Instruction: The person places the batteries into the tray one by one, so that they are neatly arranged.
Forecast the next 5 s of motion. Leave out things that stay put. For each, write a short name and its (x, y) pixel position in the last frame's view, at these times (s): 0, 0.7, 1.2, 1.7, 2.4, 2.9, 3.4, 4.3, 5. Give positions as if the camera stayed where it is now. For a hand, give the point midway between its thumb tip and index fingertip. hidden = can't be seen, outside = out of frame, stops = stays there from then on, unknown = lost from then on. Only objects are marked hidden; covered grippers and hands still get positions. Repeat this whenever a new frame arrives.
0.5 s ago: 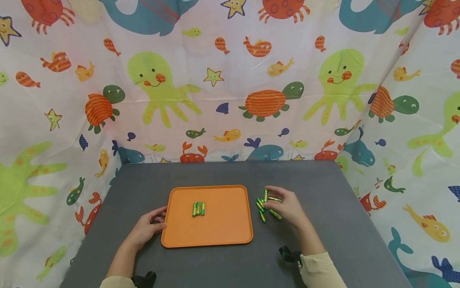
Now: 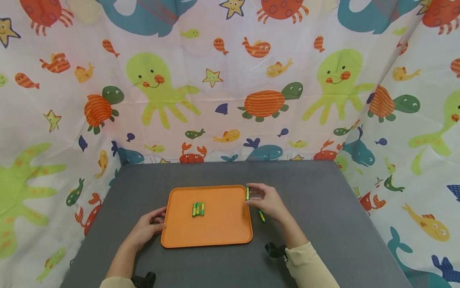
green and yellow battery: (247, 193) (226, 196) (214, 203) (208, 207) stops
right hand: (247, 193) (227, 195) (215, 202) (209, 207) (206, 208) (211, 205) (236, 188) (271, 190) (276, 197)

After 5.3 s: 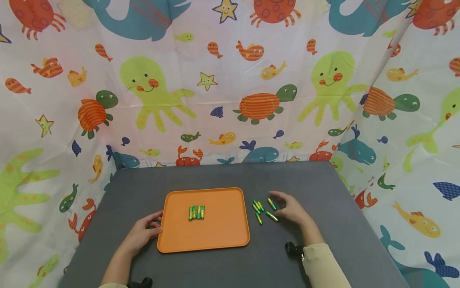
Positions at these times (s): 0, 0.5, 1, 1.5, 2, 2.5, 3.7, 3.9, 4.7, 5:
green and yellow battery: (272, 204) (272, 205) (277, 201) (274, 193) (263, 190) (247, 190) (216, 201) (214, 203) (208, 210) (206, 212)
right hand: (273, 202) (272, 204) (276, 200) (273, 193) (262, 190) (246, 190) (217, 201) (215, 203) (208, 211) (207, 211)

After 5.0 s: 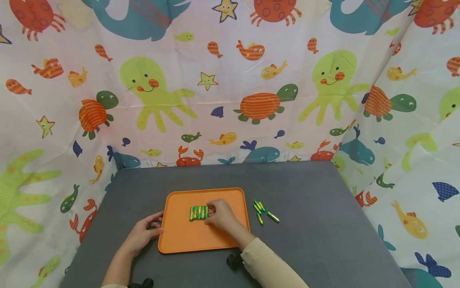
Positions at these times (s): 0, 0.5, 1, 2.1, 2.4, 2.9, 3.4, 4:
right hand: (208, 212) (209, 211) (214, 205) (269, 195) (282, 205) (277, 213) (269, 214) (269, 210)

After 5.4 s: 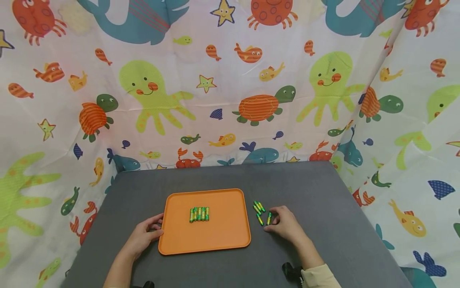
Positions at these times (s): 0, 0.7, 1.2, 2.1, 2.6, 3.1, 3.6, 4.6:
green and yellow battery: (269, 218) (270, 211) (257, 203) (229, 201) (217, 203) (211, 210) (209, 214) (211, 214)
right hand: (268, 219) (269, 210) (256, 203) (229, 201) (217, 203) (211, 210) (210, 213) (219, 208)

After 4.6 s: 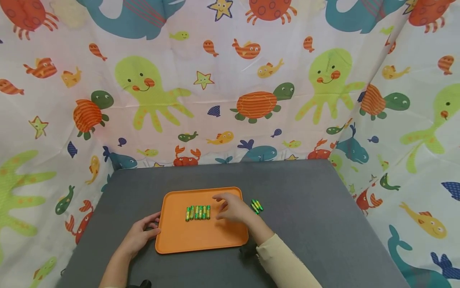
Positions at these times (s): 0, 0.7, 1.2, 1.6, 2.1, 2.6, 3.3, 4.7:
green and yellow battery: (259, 206) (259, 206) (259, 206) (259, 205) (260, 205) (266, 198) (258, 195) (217, 205)
right hand: (217, 206) (246, 194) (261, 202) (260, 205) (261, 206) (265, 198) (258, 194) (217, 204)

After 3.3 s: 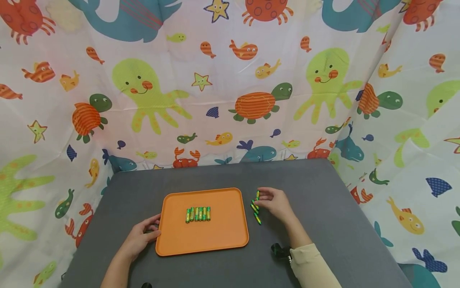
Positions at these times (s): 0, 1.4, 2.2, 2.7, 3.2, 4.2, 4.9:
green and yellow battery: (257, 196) (216, 206) (212, 212) stops
right hand: (257, 195) (217, 205) (212, 212) (214, 210) (238, 195) (257, 206) (259, 201)

